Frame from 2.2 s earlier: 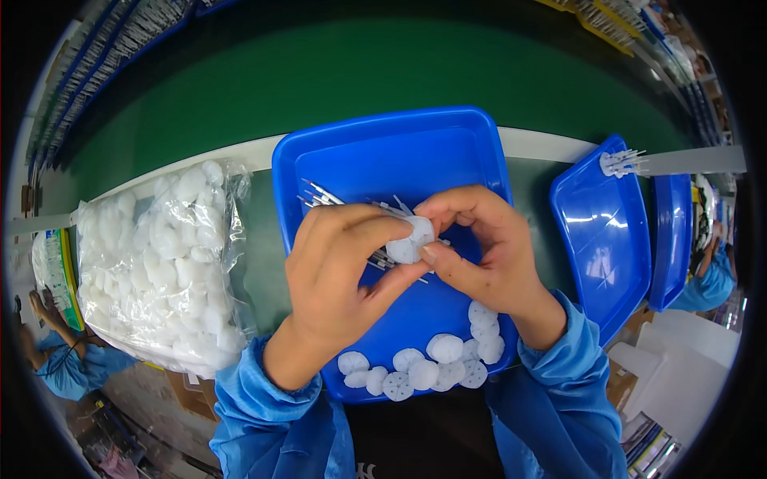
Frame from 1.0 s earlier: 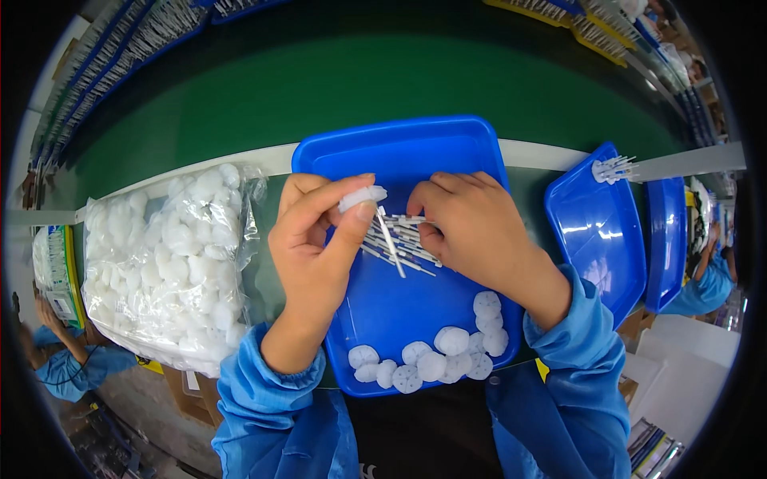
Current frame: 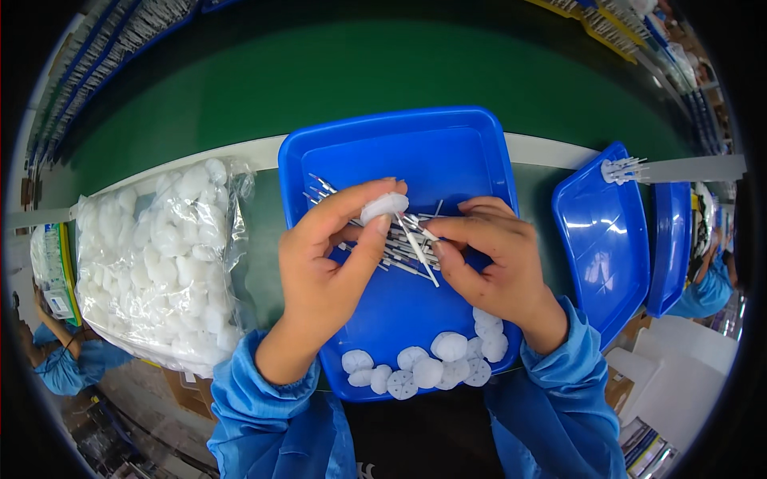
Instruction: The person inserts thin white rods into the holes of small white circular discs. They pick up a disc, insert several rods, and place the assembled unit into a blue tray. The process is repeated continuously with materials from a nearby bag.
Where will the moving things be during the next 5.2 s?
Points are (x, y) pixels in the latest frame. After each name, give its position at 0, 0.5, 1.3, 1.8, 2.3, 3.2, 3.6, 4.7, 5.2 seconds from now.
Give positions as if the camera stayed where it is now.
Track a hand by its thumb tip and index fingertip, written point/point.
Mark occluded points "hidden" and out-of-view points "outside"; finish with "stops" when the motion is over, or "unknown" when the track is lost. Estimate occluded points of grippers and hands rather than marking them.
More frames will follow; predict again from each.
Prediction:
white perforated disc: (383, 207) (374, 201) (383, 204) (405, 225) (404, 228) (427, 243) (371, 215) (399, 218) (404, 234)
thin white rod: (417, 250) (404, 247) (415, 239) hidden hidden hidden (393, 274) (414, 261) hidden
thin white rod: (424, 232) (425, 228) (421, 218) (426, 216) (437, 224) (415, 253) (404, 267) (424, 246) hidden
thin white rod: hidden hidden hidden hidden hidden hidden (441, 223) (430, 228) (424, 224)
left hand: (383, 222)/(388, 183) (373, 214)/(378, 177) (377, 216)/(386, 182) (395, 239)/(409, 202) (414, 251)/(401, 196) (415, 262)/(434, 213) (375, 222)/(387, 191) (388, 232)/(404, 194) (400, 251)/(407, 212)
right hand: (440, 248)/(427, 231) (443, 241)/(429, 223) (438, 236)/(431, 220) (429, 224)/(436, 217) (428, 230)/(430, 210) (442, 251)/(445, 226) (471, 234)/(463, 220) (433, 243)/(436, 226) (426, 235)/(437, 229)

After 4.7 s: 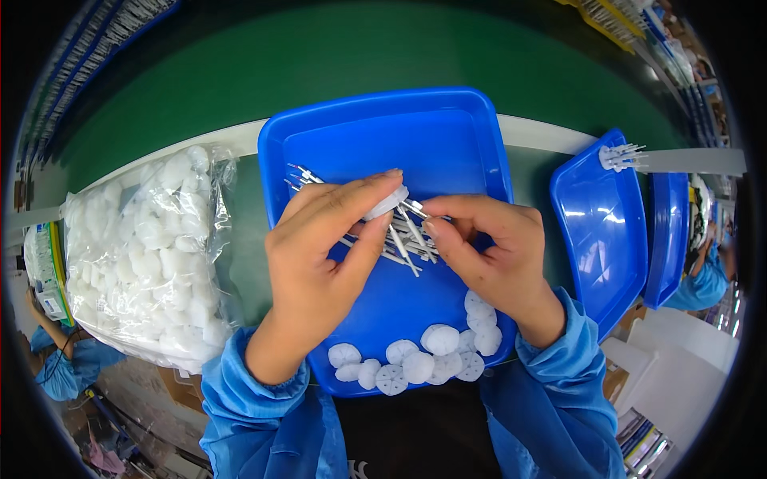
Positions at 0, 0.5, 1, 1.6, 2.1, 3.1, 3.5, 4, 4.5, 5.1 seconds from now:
white perforated disc: (386, 202) (392, 220) (400, 223) (419, 238) (417, 239) (376, 195) (377, 195) (379, 195) (383, 195) (402, 213)
thin white rod: (419, 213) (413, 209) (440, 216) hidden hidden (413, 237) (411, 225) (415, 224) (410, 226) hidden
left hand: (375, 218)/(391, 177) (388, 238)/(395, 196) (400, 245)/(403, 192) (406, 253)/(420, 210) (413, 255)/(416, 207) (369, 213)/(381, 171) (372, 214)/(382, 172) (371, 216)/(383, 175) (366, 212)/(384, 171) (380, 228)/(403, 192)
right hand: (423, 229)/(426, 211) (415, 221)/(427, 214) (430, 232)/(433, 194) (430, 247)/(434, 207) (441, 233)/(446, 218) (434, 231)/(422, 209) (433, 227)/(421, 206) (435, 228)/(426, 206) (434, 232)/(425, 210) (423, 222)/(435, 214)

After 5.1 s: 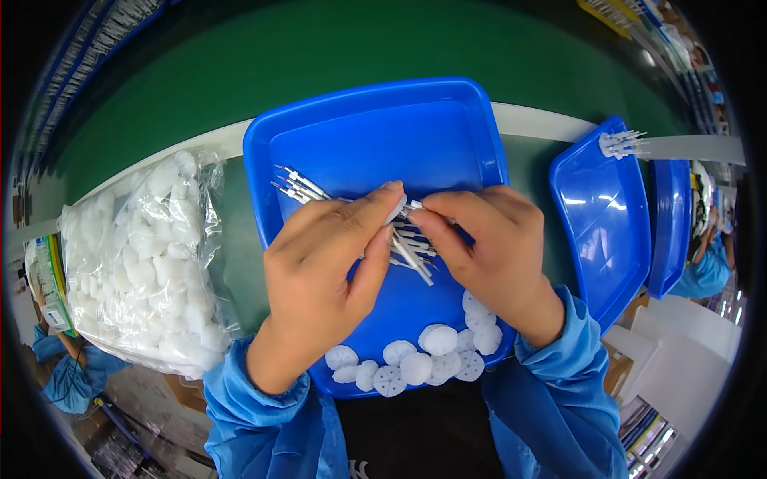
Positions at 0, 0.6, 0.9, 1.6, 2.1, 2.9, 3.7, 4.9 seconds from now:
white perforated disc: (394, 210) (388, 221) (383, 225) (401, 234) (412, 242) (410, 246) (357, 182) (379, 210)
thin white rod: (416, 206) (411, 212) (426, 221) hidden hidden hidden (394, 222) hidden
left hand: (372, 226)/(394, 189) (385, 248)/(386, 200) (399, 253)/(389, 194) (404, 263)/(409, 199) (401, 257)/(416, 210) (397, 258)/(413, 219) (362, 199)/(373, 150) (367, 234)/(383, 192)
right hand: (417, 218)/(429, 209) (410, 230)/(425, 216) (422, 238)/(427, 199) (427, 250)/(425, 210) (428, 252)/(427, 213) (421, 262)/(424, 224) (436, 227)/(426, 206) (423, 242)/(422, 220)

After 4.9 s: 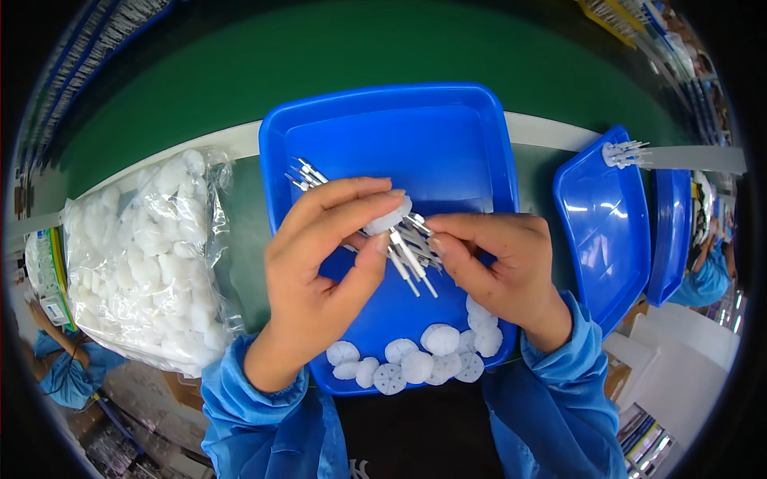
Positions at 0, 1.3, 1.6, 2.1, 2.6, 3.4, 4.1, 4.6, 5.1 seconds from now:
white perforated disc: (387, 216) (405, 239) (414, 243) (416, 238) (409, 304) (411, 304) (543, 234) (596, 175) (596, 169)
left hand: (375, 239)/(392, 198) (405, 264)/(406, 212) (404, 267)/(414, 210) (392, 261)/(405, 219) (375, 306)/(400, 285) (390, 323)/(393, 310) (362, 319)/(372, 308) stops
right hand: (429, 248)/(429, 226) (426, 247)/(423, 200) (437, 236)/(432, 210) (436, 252)/(438, 222) (445, 311)/(441, 297) (449, 318)/(446, 303) (544, 244)/(550, 236) (614, 184)/(615, 174) (614, 187)/(614, 173)

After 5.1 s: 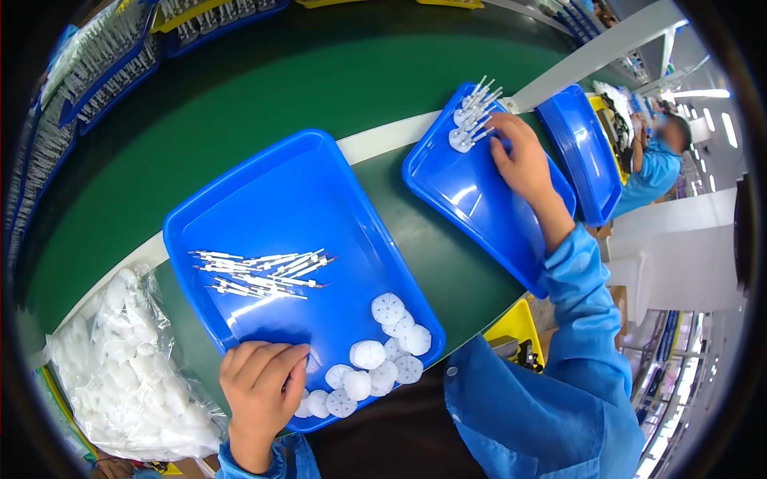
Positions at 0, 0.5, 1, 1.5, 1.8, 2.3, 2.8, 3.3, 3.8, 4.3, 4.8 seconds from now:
white perforated disc: (461, 140) (405, 112) stops
white perforated disc: hidden hidden hidden (299, 370) (283, 273) (257, 268) (282, 264) (295, 255) (291, 277) (296, 281) (298, 298)
large blue plastic tray: (304, 275) (296, 273) (288, 263) (281, 261) stops
blue plastic tray: (489, 186) (488, 182) (460, 170) stops
thin white rod: hidden hidden hidden (299, 233) (318, 246) (303, 265) (314, 254) hidden hidden hidden (296, 260)
left hand: (297, 361)/(301, 352) (287, 347)/(290, 336) (304, 334)/(296, 310) (308, 366)/(298, 348) (282, 299)/(267, 265) (264, 283)/(246, 242) (277, 280)/(273, 244) (296, 281)/(268, 238) (305, 296)/(269, 270) (304, 296)/(278, 276) (314, 315)/(281, 280)
right hand: (496, 145)/(490, 132) (472, 236)/(466, 204) (330, 220)/(322, 203) (301, 236)/(296, 225) (323, 262)/(309, 249) (319, 277)/(292, 258) (322, 271)/(316, 254) (311, 253)/(307, 239) (315, 286)/(293, 250) (315, 292)/(298, 253) (336, 272)/(328, 260)

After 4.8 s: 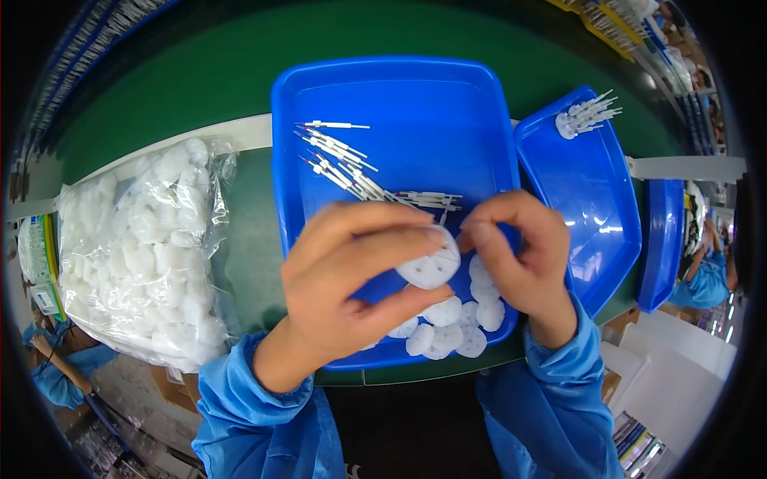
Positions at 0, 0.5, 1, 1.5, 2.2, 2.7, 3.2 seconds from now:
white perforated disc: (428, 257) (381, 196) (392, 207) (413, 227) (408, 224) (426, 245) hidden
thin white rod: (445, 216) (412, 244) (427, 244) (429, 243) hidden hidden hidden
thin white rod: hidden (464, 231) (432, 221) (429, 220) hidden hidden hidden
left hand: (429, 281)/(426, 231) (377, 214)/(384, 174) (382, 226)/(394, 182) (380, 241)/(411, 201) (408, 250)/(413, 198) (408, 258)/(429, 216) (410, 262)/(441, 230)
right hand: (461, 244)/(463, 230) (441, 243)/(446, 229) (428, 241)/(434, 216) (424, 235)/(438, 220) (439, 242)/(441, 197) (433, 252)/(440, 209) (443, 255)/(448, 216)

